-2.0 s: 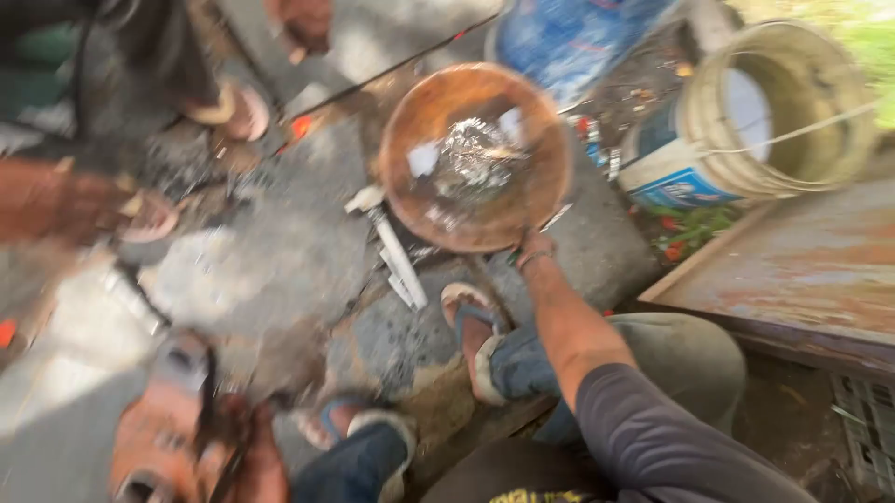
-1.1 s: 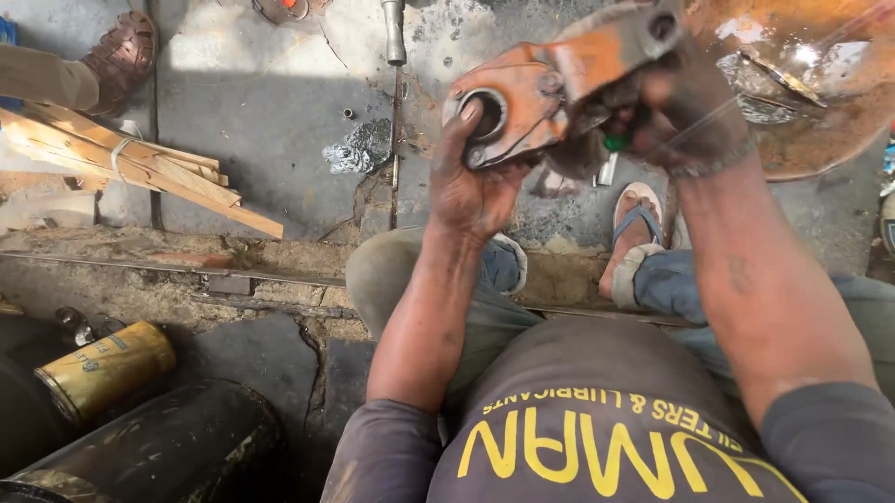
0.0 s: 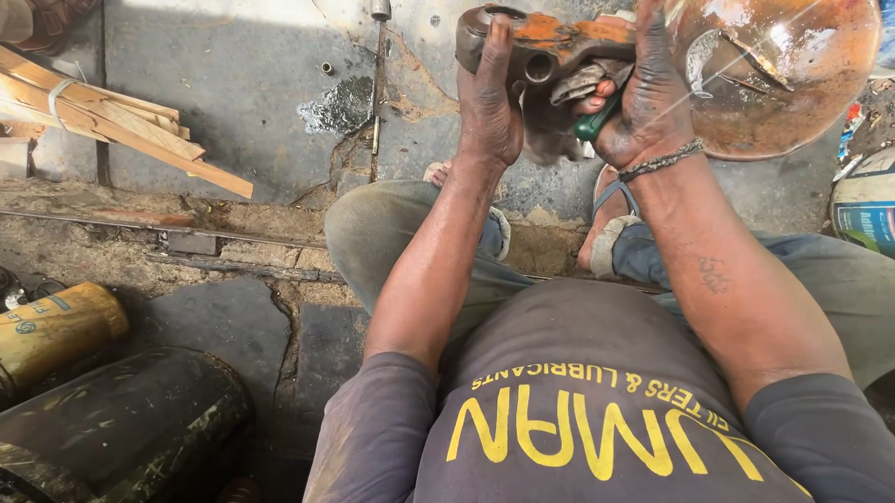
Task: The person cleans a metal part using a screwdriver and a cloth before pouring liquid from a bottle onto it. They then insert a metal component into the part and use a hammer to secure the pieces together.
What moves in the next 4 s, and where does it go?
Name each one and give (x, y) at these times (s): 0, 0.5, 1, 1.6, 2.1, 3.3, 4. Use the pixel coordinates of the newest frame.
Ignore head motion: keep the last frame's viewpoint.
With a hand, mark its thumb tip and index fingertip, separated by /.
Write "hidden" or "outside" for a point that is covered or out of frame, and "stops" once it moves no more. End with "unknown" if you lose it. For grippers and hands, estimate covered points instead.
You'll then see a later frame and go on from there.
orange metal lever part: (552, 49) (523, 56) (513, 42) (511, 49) (504, 57) (511, 64) (503, 70)
green-handled screwdriver: (593, 123) (634, 138) (716, 81) (633, 78) (565, 75) (568, 110) (555, 103)
dirty cloth rag: (562, 112) (537, 153) stops
left hand: (502, 42)/(506, 11) (491, 33)/(486, 14) (460, 29)/(466, 11) (484, 33)/(477, 16) (476, 40)/(475, 31) (486, 42)/(481, 41) (482, 32)/(481, 30)
right hand: (661, 9)/(612, 33) (630, 159)/(639, 124) (715, 94)/(742, 59) (574, 94)/(560, 87) (570, 97)/(565, 75) (568, 120)/(562, 108) (536, 108)/(546, 89)

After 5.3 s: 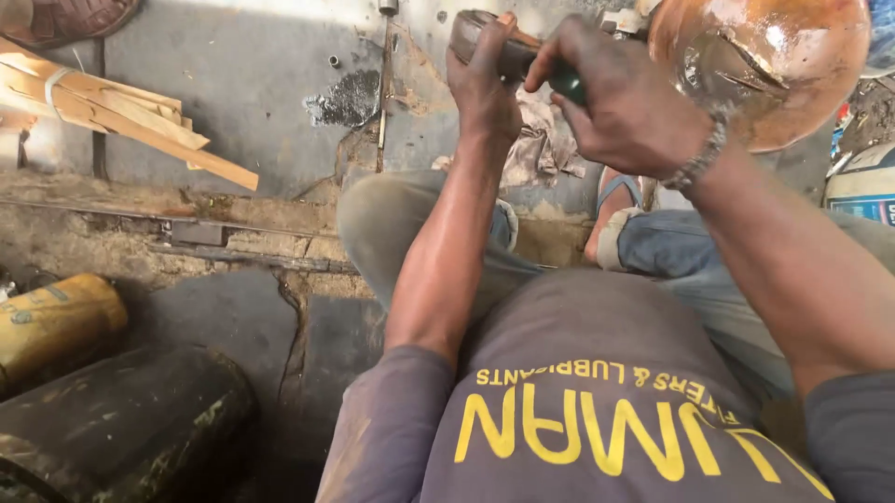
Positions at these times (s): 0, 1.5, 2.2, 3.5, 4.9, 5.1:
orange metal lever part: (509, 50) (516, 52) (515, 70) (526, 50) (520, 55) (519, 58)
green-handled screwdriver: (564, 81) (549, 118) (608, 75) (593, 87) (603, 110) (573, 100)
right hand: (557, 111)/(545, 84) (544, 130)/(547, 105) (583, 79)/(597, 52) (567, 111)/(587, 88) (598, 128)/(619, 100) (561, 119)/(573, 94)

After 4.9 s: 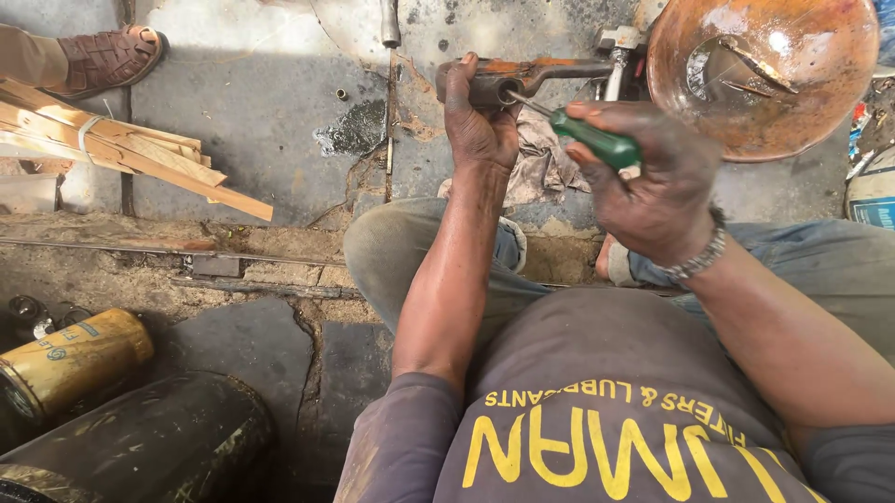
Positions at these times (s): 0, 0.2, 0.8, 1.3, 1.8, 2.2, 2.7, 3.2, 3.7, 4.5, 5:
orange metal lever part: (506, 80) (506, 82) (506, 86) (512, 93) (508, 87) (505, 77) (499, 89) (510, 89) (508, 92) (494, 84) (486, 104)
green-handled screwdriver: (579, 130) (553, 121) (541, 130) (550, 132) (557, 128) (552, 125) (532, 116) (566, 125) (600, 134) (606, 112) (693, 108)
left hand: (468, 66)/(464, 65) (472, 65)/(469, 59) (469, 69)/(469, 64) (477, 70)/(473, 60) (469, 70)/(470, 59) (463, 69)/(469, 62) (469, 67)/(473, 59) (482, 71)/(473, 55) (486, 77)/(467, 54) (472, 73)/(442, 51) (456, 72)/(444, 73)
right hand: (576, 147)/(593, 120) (544, 140)/(551, 115) (525, 140)/(548, 115) (536, 142)/(542, 116) (547, 132)/(558, 108) (537, 137)/(551, 114) (528, 127)/(540, 94) (573, 141)/(562, 113) (598, 143)/(618, 125) (603, 128)/(624, 106) (708, 102)/(726, 101)

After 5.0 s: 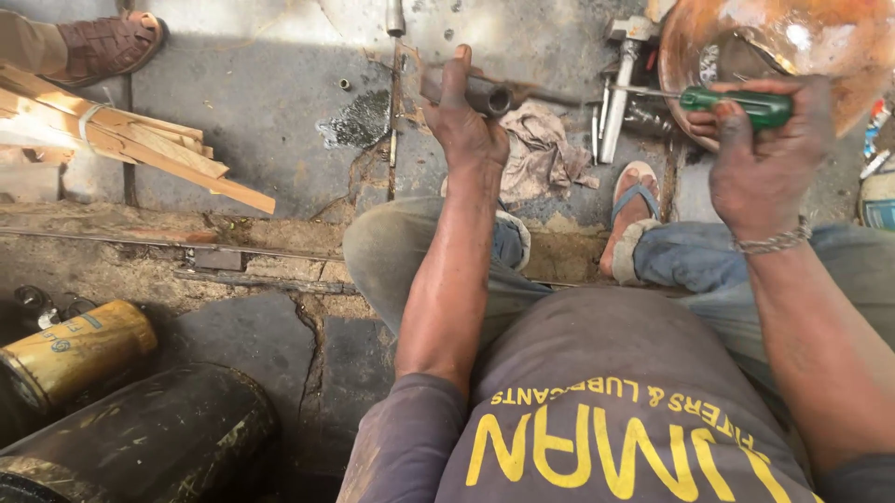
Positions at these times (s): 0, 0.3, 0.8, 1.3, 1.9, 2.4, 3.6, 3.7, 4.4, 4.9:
orange metal lever part: (492, 94) (495, 98) (491, 91) (498, 100) (501, 101) (498, 109) (504, 99) (502, 107) (505, 91) (507, 115)
green-handled screwdriver: (710, 101) (634, 128) (630, 85) (720, 99) (552, 129) hidden (562, 109) (563, 111) (560, 124) (552, 134)
left hand: (462, 60)/(450, 61) (466, 55)/(456, 66) (452, 58)/(455, 70) (463, 58)/(463, 68) (485, 67)/(475, 58) (488, 75)/(477, 60) (488, 73)/(476, 68) (491, 69)/(473, 63) (502, 70)/(487, 66) (500, 72)/(490, 76)
right hand: (726, 94)/(746, 93) (652, 129)/(675, 114) (650, 84)/(659, 82) (767, 78)/(790, 74) (581, 145)/(561, 112) (567, 141)/(540, 124) (564, 132)/(572, 82) (565, 121)/(560, 79) (554, 145)/(546, 119) (553, 145)/(547, 117)

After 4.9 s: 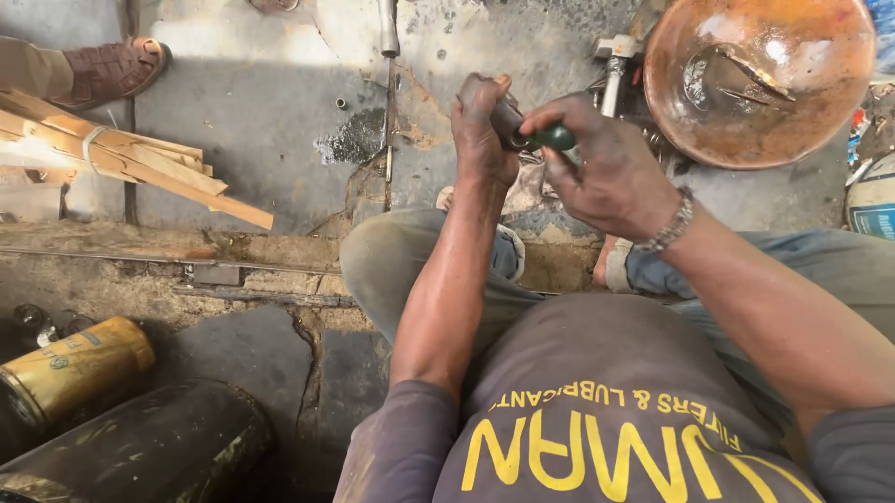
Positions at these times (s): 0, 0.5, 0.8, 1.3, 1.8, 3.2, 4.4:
green-handled screwdriver: (551, 136) (574, 127) (585, 125) (578, 143) (546, 135) (640, 116) (557, 152)
left hand: (499, 80)/(489, 84) (481, 76)/(480, 82) (474, 77)/(476, 77) (472, 74)/(477, 80) (474, 80)/(480, 78) (473, 94)/(472, 87) (482, 93)/(455, 103)
right hand: (552, 146)/(546, 119) (569, 135)/(587, 112) (580, 158)/(613, 115) (568, 151)/(597, 125) (537, 143)/(550, 118) (622, 132)/(634, 113) (551, 173)/(566, 143)

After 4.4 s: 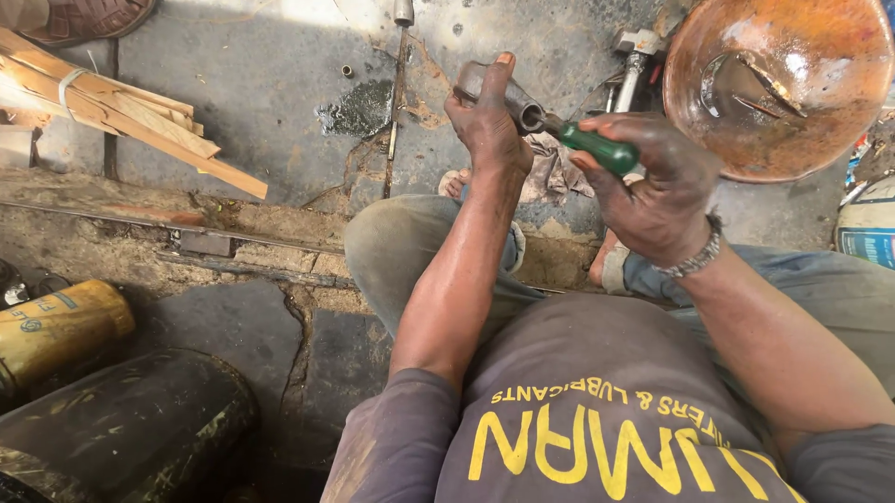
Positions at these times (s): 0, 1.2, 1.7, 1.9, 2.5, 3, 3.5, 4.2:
orange metal lever part: (515, 103) (503, 100) (506, 100) (503, 103) (545, 139) (568, 149) (550, 131) (550, 129)
green-handled screwdriver: (587, 142) (665, 127) (601, 140) (654, 86) (698, 88) (680, 103) (630, 125) (658, 130)
dirty cloth rag: (554, 170) (554, 170) (541, 104) (575, 48) (598, 116) (626, 123) (594, 110) (594, 121)
left hand: (503, 68)/(471, 77) (466, 63)/(470, 72) (477, 66)/(490, 63) (481, 71)/(489, 60) (561, 129)/(553, 88) (589, 155)/(582, 104) (564, 103)/(556, 84) (566, 99)/(546, 88)
right hand: (578, 164)/(599, 133) (687, 97)/(686, 111) (576, 141)/(576, 152) (623, 73)/(626, 66) (651, 80)/(644, 80) (621, 110)/(622, 97) (606, 121)/(607, 118) (624, 116)/(628, 110)

